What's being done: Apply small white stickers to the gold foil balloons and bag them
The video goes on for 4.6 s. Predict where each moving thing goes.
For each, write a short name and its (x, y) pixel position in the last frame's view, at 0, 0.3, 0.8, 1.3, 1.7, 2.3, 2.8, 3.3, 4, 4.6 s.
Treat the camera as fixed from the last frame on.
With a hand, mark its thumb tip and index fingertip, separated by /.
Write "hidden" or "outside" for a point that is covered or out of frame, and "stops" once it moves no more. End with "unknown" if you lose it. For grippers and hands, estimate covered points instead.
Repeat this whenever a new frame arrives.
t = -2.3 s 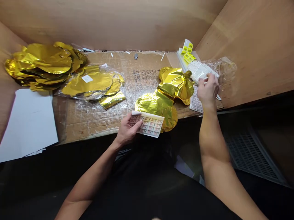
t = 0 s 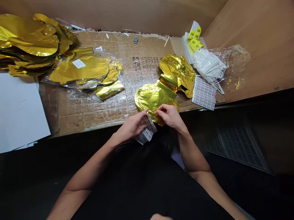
white CE sticker sheet: (147, 129) (145, 130) (150, 125) (145, 122) (147, 133) (144, 134) (150, 128) (150, 125) (147, 131) (148, 131)
gold foil balloon: (156, 99) (156, 99) (181, 73) (179, 72) (179, 72) (179, 72) hidden hidden hidden hidden
gold foil balloon: hidden hidden (158, 100) (158, 100) (156, 98) (155, 99) (180, 72) stops
left hand: (145, 125)/(149, 114) (143, 125)/(150, 115) (148, 122)/(147, 113) (142, 117)/(133, 108) (144, 128)/(147, 118) (144, 129)/(155, 124) (148, 125)/(146, 114) (147, 122)/(141, 112) (144, 123)/(141, 117) (144, 123)/(139, 118)
right hand: (157, 111)/(158, 114) (157, 111)/(160, 112) (190, 75)/(189, 81) (159, 117)/(156, 117) (159, 111)/(160, 113) (157, 112)/(160, 114) (197, 68)/(196, 73) (156, 115)/(153, 116) (154, 119)/(151, 120) (155, 122)/(151, 120)

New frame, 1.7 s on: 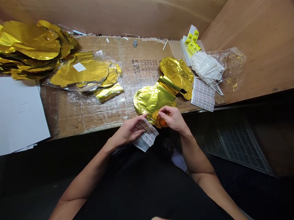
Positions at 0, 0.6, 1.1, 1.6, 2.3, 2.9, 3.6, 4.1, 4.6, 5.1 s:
white CE sticker sheet: (146, 134) (143, 136) (149, 130) (149, 127) (146, 133) (147, 133) (149, 135) (149, 135) (143, 139) (142, 139)
gold foil balloon: (154, 100) (154, 101) (179, 75) stops
left hand: (143, 129)/(146, 120) (143, 130)/(154, 126) (147, 126)/(145, 116) (146, 124)/(140, 113) (143, 125)/(140, 119) (143, 124)/(138, 119) (146, 127)/(142, 120) (147, 126)/(143, 118) (142, 128)/(149, 123) (143, 128)/(151, 126)
right hand: (158, 113)/(159, 115) (156, 113)/(159, 116) (195, 70)/(194, 75) (155, 117)/(152, 117) (153, 121)/(149, 121) (154, 123)/(150, 122) (151, 123)/(148, 121) (153, 124)/(148, 123) (154, 113)/(156, 116) (156, 111)/(157, 115)

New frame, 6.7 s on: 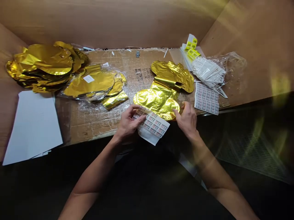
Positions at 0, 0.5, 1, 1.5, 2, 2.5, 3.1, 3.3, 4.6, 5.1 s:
white CE sticker sheet: (152, 126) (154, 131) (154, 130) (155, 131) (147, 131) (145, 133) (152, 132) (152, 127) (149, 134) (147, 134)
gold foil balloon: (157, 101) (157, 100) (157, 100) (157, 100) (155, 100) (154, 100) (170, 77) (172, 75) stops
left hand: (146, 116)/(142, 109) (149, 120)/(144, 113) (153, 125)/(148, 116) (153, 125)/(147, 116) (145, 127)/(153, 120) (143, 126)/(151, 118) (151, 128)/(152, 118) (148, 123)/(142, 114) (147, 122)/(145, 117) (145, 123)/(144, 117)
right hand: (171, 109)/(175, 105) (159, 119)/(156, 119) (159, 121)/(161, 121) (159, 122)/(155, 122) (154, 106)/(155, 109) (154, 108)/(160, 105) (172, 74)/(174, 83) (165, 84)/(165, 91) (147, 118)/(147, 119) (148, 120)/(146, 122)

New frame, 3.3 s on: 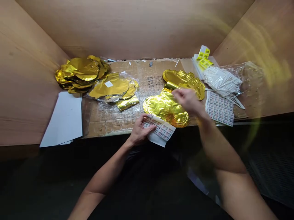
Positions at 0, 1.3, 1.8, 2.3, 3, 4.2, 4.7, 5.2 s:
white CE sticker sheet: (159, 130) (156, 137) (153, 137) (154, 138) (150, 139) (149, 134) (160, 131) (161, 135)
gold foil balloon: (165, 108) (165, 108) (165, 108) (163, 106) (163, 109) (183, 82) stops
left hand: (155, 126)/(150, 118) (154, 125)/(153, 120) (153, 126)/(152, 120) (152, 127)/(152, 124) (148, 127)/(147, 125) (143, 123)/(139, 118) (151, 119)/(146, 122) (156, 122)/(151, 122)
right hand: (174, 91)/(174, 97) (155, 122)/(154, 123) (155, 123)/(154, 125) (164, 115)/(167, 118) (166, 112)/(173, 117) (170, 115)/(172, 116) (169, 125)/(170, 128) (172, 127)/(175, 133)

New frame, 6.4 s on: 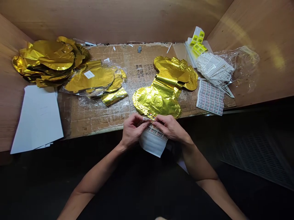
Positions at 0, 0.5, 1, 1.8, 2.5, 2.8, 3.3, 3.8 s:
white CE sticker sheet: (153, 139) (151, 134) (152, 137) (150, 134) (145, 130) (145, 128) (141, 126) (142, 130)
gold foil balloon: (157, 100) (157, 100) (157, 100) (157, 100) (153, 99) (153, 99) (173, 71) (173, 71)
left hand: (150, 122)/(143, 122) (145, 120)/(142, 121) (147, 122)/(144, 124) (149, 123)/(143, 123) (144, 129)/(147, 130) (142, 131)/(145, 132) (138, 116)/(132, 116) (137, 117)/(131, 118)
right hand: (153, 124)/(158, 127) (160, 120)/(162, 125) (158, 125)/(162, 128) (160, 123)/(157, 123) (155, 105)/(159, 107) (155, 108)/(159, 111) (168, 89)/(165, 89) (153, 116)/(151, 116)

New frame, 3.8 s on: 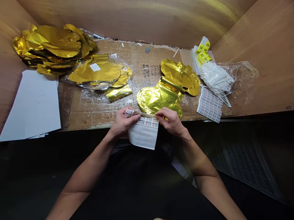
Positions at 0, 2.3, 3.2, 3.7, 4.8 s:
gold foil balloon: (159, 100) hidden (181, 76) stops
left hand: (141, 116)/(134, 116) (149, 118)/(144, 116) (148, 113)/(146, 115) (146, 113)/(145, 115) (146, 113)/(142, 120)

